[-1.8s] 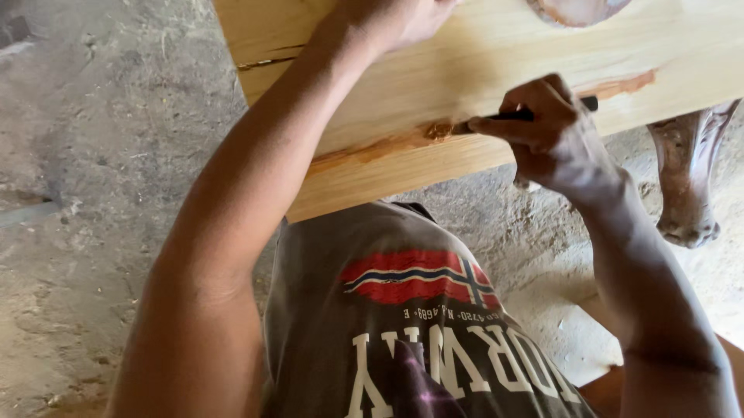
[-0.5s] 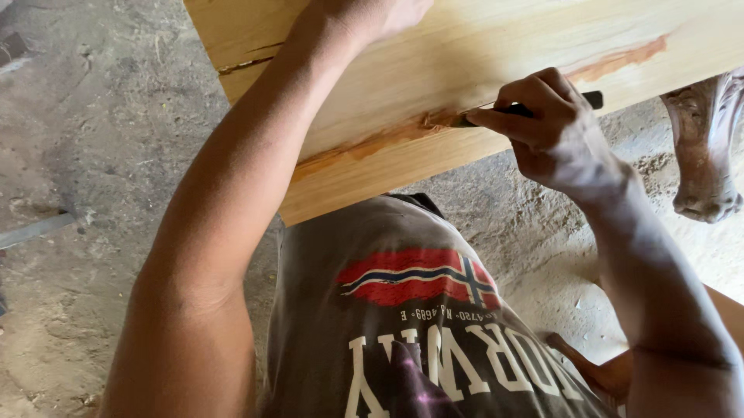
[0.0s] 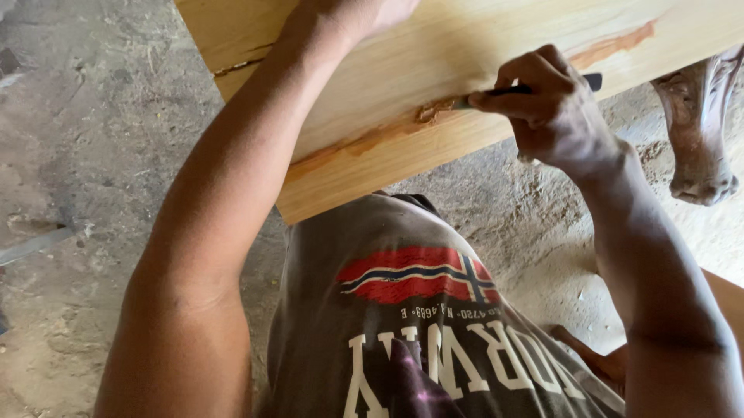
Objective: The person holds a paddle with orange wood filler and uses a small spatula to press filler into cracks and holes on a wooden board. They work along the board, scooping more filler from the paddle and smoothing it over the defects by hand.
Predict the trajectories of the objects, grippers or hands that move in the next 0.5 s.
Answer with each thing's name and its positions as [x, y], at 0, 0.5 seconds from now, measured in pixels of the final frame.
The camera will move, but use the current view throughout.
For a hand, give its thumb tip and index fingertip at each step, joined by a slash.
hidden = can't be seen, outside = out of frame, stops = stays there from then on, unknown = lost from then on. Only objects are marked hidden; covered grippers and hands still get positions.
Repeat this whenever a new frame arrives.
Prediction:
small spatula with black handle: [494, 94] [473, 117]
right hand: [503, 92]/[474, 102] [490, 140]/[479, 123]

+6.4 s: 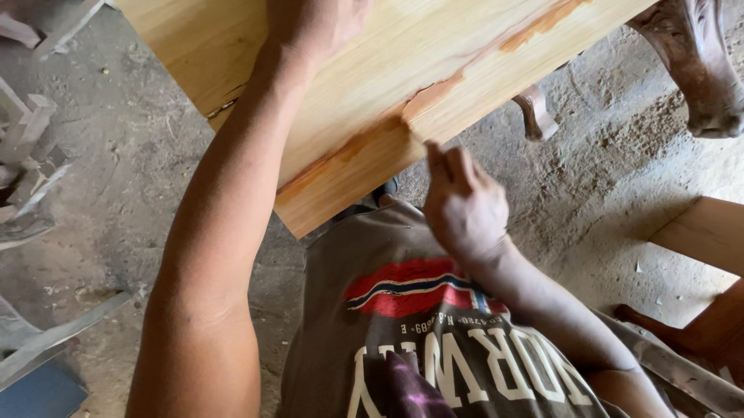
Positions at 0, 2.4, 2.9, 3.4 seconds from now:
small spatula with black handle: [423, 139] [448, 122] [425, 132] [470, 86]
right hand: [448, 164]/[441, 144] [475, 123]/[474, 118] [429, 156]/[433, 153] [480, 108]/[469, 90]

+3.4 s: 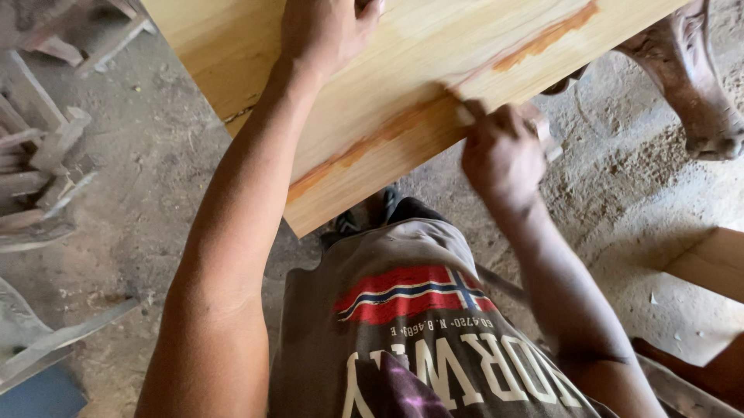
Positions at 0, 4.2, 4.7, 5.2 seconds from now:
small spatula with black handle: [468, 106] [483, 81] [478, 76] [505, 102]
right hand: [478, 126]/[467, 110] [492, 73]/[467, 83] [479, 77]/[456, 94] [532, 109]/[518, 98]

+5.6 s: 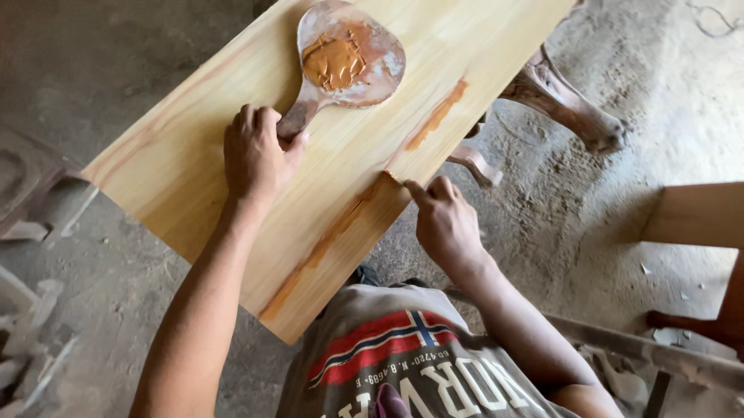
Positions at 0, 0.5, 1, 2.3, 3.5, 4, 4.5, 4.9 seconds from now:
small spatula with black handle: [402, 183] [372, 222] [401, 209] [386, 215] [395, 202] [395, 170] [375, 221] [305, 267]
wooden paddle with orange filler: [343, 62] [345, 61] [340, 99] [346, 86] stops
left hand: [305, 134]/[277, 124] [310, 132]/[282, 122] [309, 130]/[277, 110] [351, 163]/[313, 127] [296, 113]/[287, 119] unknown
right hand: [426, 209]/[407, 183] [396, 248]/[381, 222] [424, 221]/[409, 211] [404, 219]/[389, 211] [417, 200]/[401, 196] [401, 167]/[380, 180] [398, 230]/[383, 227] [326, 276]/[314, 270]

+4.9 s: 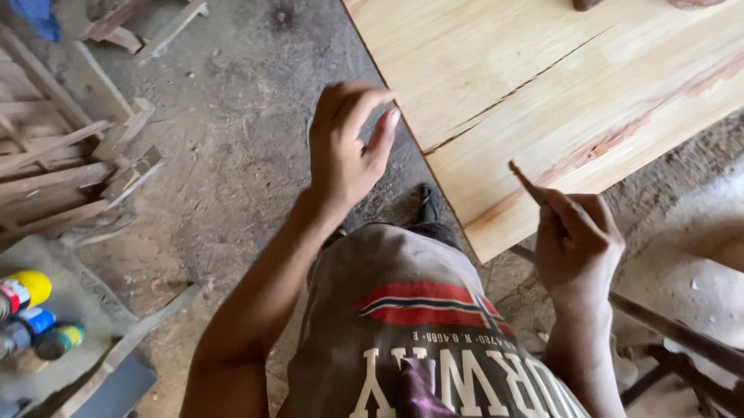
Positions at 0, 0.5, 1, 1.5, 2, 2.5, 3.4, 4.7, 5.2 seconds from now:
small spatula with black handle: [532, 189] [514, 207] [537, 208] [516, 156] [534, 142] [665, 172] [623, 201] [645, 134] [679, 95]
left hand: [396, 114]/[389, 100] [446, 147]/[435, 154] [416, 108]/[400, 132] [426, 92]/[414, 110] [425, 93]/[409, 113] [440, 141]/[433, 148] [419, 142]/[403, 142] [446, 174]/[440, 178] [425, 161]/[419, 142]
right hand: [553, 206]/[548, 197] [529, 222]/[525, 210] [535, 219]/[544, 213] [495, 158]/[499, 161] [524, 132]/[519, 142] [670, 172]/[683, 165] [623, 221]/[626, 212] [664, 128]/[662, 128] [697, 110]/[690, 104]

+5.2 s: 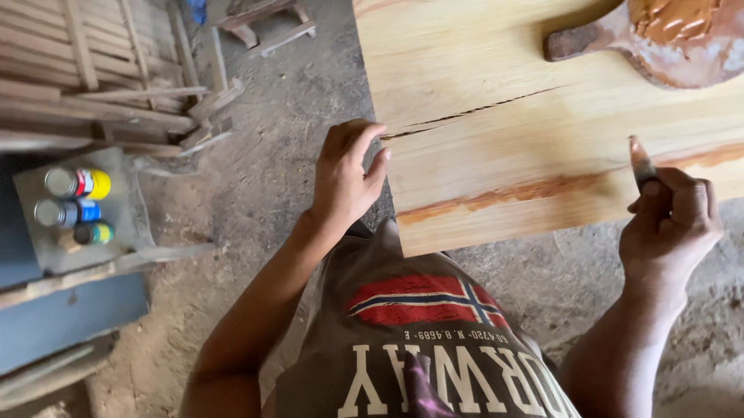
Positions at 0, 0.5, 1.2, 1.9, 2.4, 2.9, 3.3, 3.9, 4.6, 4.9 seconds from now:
small spatula with black handle: [643, 170] [555, 212] [502, 249] [516, 224] [563, 242] [556, 222] [572, 221] [547, 231] [567, 223] [622, 215]
left hand: [387, 153]/[382, 132] [399, 149]/[410, 130] [387, 144]/[412, 130] [381, 137]/[407, 128] [418, 189]/[441, 126] [419, 194]/[445, 133] [420, 193]/[447, 131] [418, 187]/[444, 125] stops
right hand: [659, 190]/[651, 180] [549, 239]/[557, 223] [494, 266]/[506, 252] [512, 244]/[521, 230] [563, 265]/[569, 247] [550, 254]/[556, 230] [577, 249]/[574, 232] [557, 245]/[560, 248] [583, 231]/[580, 239] [636, 232]/[634, 234]

